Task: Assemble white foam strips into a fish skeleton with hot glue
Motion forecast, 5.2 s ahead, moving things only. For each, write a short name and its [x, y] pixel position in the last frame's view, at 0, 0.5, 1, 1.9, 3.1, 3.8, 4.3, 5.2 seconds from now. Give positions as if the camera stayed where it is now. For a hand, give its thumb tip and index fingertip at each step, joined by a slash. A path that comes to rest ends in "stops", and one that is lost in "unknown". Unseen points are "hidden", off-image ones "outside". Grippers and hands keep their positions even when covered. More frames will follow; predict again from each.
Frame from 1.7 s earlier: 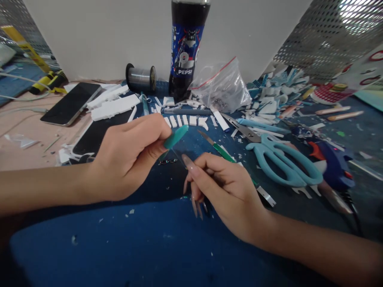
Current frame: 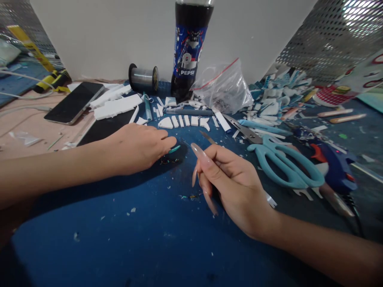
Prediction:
thin clear fishing line: [190, 144] [189, 144] [194, 155] [183, 163] [183, 163] [182, 164] [175, 160] [180, 159]
tiny dark bead: hidden hidden hidden hidden hidden [182, 162] [173, 158] [176, 158]
left hand: [162, 148]/[158, 150] [160, 150]/[160, 156] [188, 152]/[174, 165] [187, 151]/[170, 166] [188, 152]/[173, 167] [186, 153]/[174, 174] [168, 146]/[159, 162] [175, 149]/[168, 163]
right hand: [197, 151]/[203, 178] [197, 149]/[201, 174] [204, 167]/[203, 196] [190, 175]/[196, 201] [190, 176]/[197, 202] [189, 173]/[196, 198] [185, 170]/[191, 191] [191, 162]/[187, 186]

